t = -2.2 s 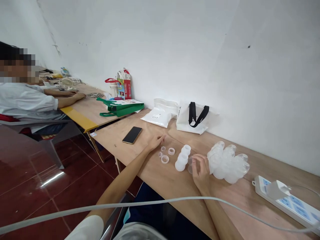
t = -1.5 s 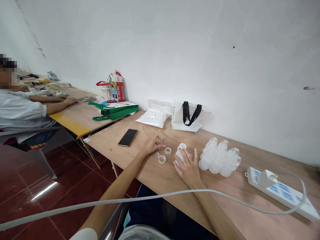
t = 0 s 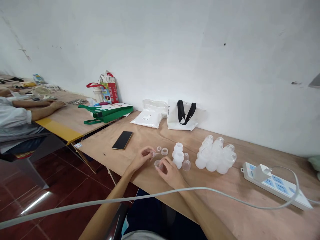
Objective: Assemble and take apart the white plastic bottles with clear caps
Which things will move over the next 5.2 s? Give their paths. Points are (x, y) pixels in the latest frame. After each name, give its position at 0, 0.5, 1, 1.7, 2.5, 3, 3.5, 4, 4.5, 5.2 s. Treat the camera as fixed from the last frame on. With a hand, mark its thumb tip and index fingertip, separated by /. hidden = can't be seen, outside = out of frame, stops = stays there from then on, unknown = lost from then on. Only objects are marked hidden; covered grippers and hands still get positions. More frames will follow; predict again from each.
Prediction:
translucent screw collar ring: (158, 164) (165, 159) (165, 158) (160, 149) (172, 173) (177, 167) (170, 160) (166, 156) (169, 155) (169, 157)
clear silicone nipple: (154, 154) (160, 157) (163, 157) (160, 149) (172, 173) (177, 167) (170, 160) (166, 156) (169, 155) (169, 157)
white plastic bottle: (178, 160) (178, 160) (178, 160) (178, 160) (177, 159) (182, 155) stops
left hand: (155, 153)/(154, 153) (163, 157)/(163, 154) (166, 157)/(165, 154) (161, 150)/(158, 147) (174, 173)/(177, 172) (178, 168)/(181, 164) (172, 161)/(171, 157) (168, 160)/(168, 154) (170, 160)/(172, 150) (169, 161)/(174, 155)
right hand: (158, 167)/(159, 168) (163, 164)/(165, 155) (167, 162)/(166, 151) (171, 162)/(167, 155) (186, 161)/(183, 151) (189, 156)/(188, 147) (178, 164)/(179, 157) (167, 161)/(168, 154) (172, 158)/(174, 158) (171, 158)/(174, 161)

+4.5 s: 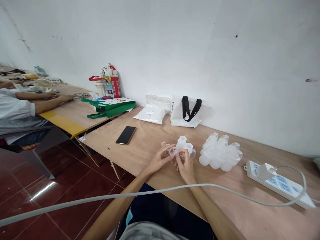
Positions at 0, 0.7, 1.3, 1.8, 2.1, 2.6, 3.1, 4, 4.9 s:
left hand: (174, 156)/(176, 146) (174, 156)/(178, 151) (173, 153)/(174, 150) (173, 155)/(171, 159) (173, 156)/(171, 160) (174, 158)/(170, 161) (172, 160)/(169, 163) (172, 156)/(170, 160) (172, 157)/(170, 161)
right hand: (176, 154)/(178, 154) (175, 154)/(178, 157) (174, 155)/(174, 150) (175, 154)/(175, 152) (174, 155)/(175, 154) (175, 155)/(175, 154) (176, 157)/(176, 158) (174, 155)/(173, 156) (174, 156)/(172, 156)

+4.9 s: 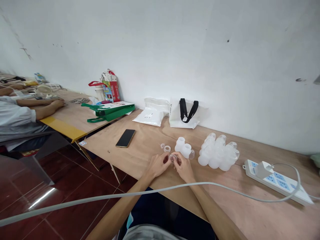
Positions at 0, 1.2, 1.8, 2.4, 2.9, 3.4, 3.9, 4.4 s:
translucent screw collar ring: (173, 158) (172, 158) (173, 156) (169, 161) (166, 166) stops
translucent screw collar ring: (167, 149) (167, 149) (167, 149) (167, 149) (167, 149) (166, 149) (160, 148) hidden
clear silicone nipple: (173, 158) (172, 158) (173, 156) (168, 160) (166, 165) stops
left hand: (171, 158)/(169, 162) (171, 157)/(168, 162) (173, 156)/(170, 159) (165, 158)/(170, 157) (157, 156)/(165, 146) (163, 155)/(166, 149) (161, 152)/(162, 148) (161, 147)/(162, 147)
right hand: (173, 157)/(171, 157) (173, 156)/(170, 158) (173, 157)/(174, 154) (175, 165)/(170, 163) (176, 166)/(171, 169) stops

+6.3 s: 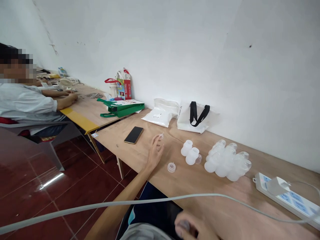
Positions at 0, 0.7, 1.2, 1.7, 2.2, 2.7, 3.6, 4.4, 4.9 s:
translucent screw collar ring: (184, 225) (179, 157) (179, 158) (180, 159) (180, 156) (182, 153) (180, 157) stops
clear silicone nipple: (161, 137) (171, 147) (174, 150) (175, 150) (177, 150) (180, 152) (180, 157) stops
left hand: (163, 144)/(162, 136) (171, 149)/(171, 148) (176, 152)/(176, 151) (177, 154)/(176, 150) (177, 153)/(177, 154) (177, 157)/(183, 156) (178, 157)/(177, 159) (177, 159)/(174, 162) (177, 153)/(176, 159)
right hand: (177, 227)/(174, 226) (179, 160)/(178, 155) (175, 161)/(177, 155) (176, 160)/(178, 155) (179, 159)/(182, 153) (183, 156)/(181, 149) (180, 157)/(178, 153) (177, 159)/(175, 154) (180, 157)/(178, 151)

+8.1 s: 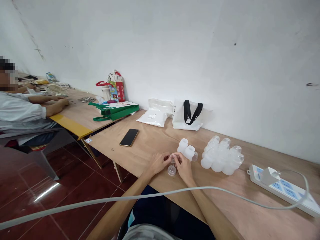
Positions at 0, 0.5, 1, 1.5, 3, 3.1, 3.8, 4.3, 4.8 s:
translucent screw collar ring: (172, 170) (172, 170) (172, 170) (172, 170) (172, 168) (173, 166) (175, 160) (175, 161) (170, 160)
translucent screw collar ring: (173, 159) (174, 157) (175, 157) (172, 154) (165, 154) (166, 154) (171, 154) stops
clear silicone nipple: (172, 169) (172, 169) (172, 169) (172, 169) (172, 167) (173, 165) (175, 160) (175, 161) (170, 160)
clear silicone nipple: (173, 158) (174, 156) (175, 156) (172, 154) (165, 153) (166, 153) (171, 154) stops
left hand: (172, 156)/(168, 163) (173, 157)/(170, 161) (173, 158)/(170, 161) (170, 154)/(168, 158) (171, 156)/(169, 151) (171, 155)/(169, 151) (171, 160)/(173, 151) (175, 164)/(178, 156) (175, 162)/(174, 158)
right hand: (174, 155)/(172, 156) (175, 155)/(174, 154) (174, 157)/(174, 157) (173, 159)/(171, 150) (170, 167)/(166, 161) (171, 164)/(167, 159) (179, 165)/(171, 154) (179, 163)/(171, 160) (178, 162)/(171, 165)

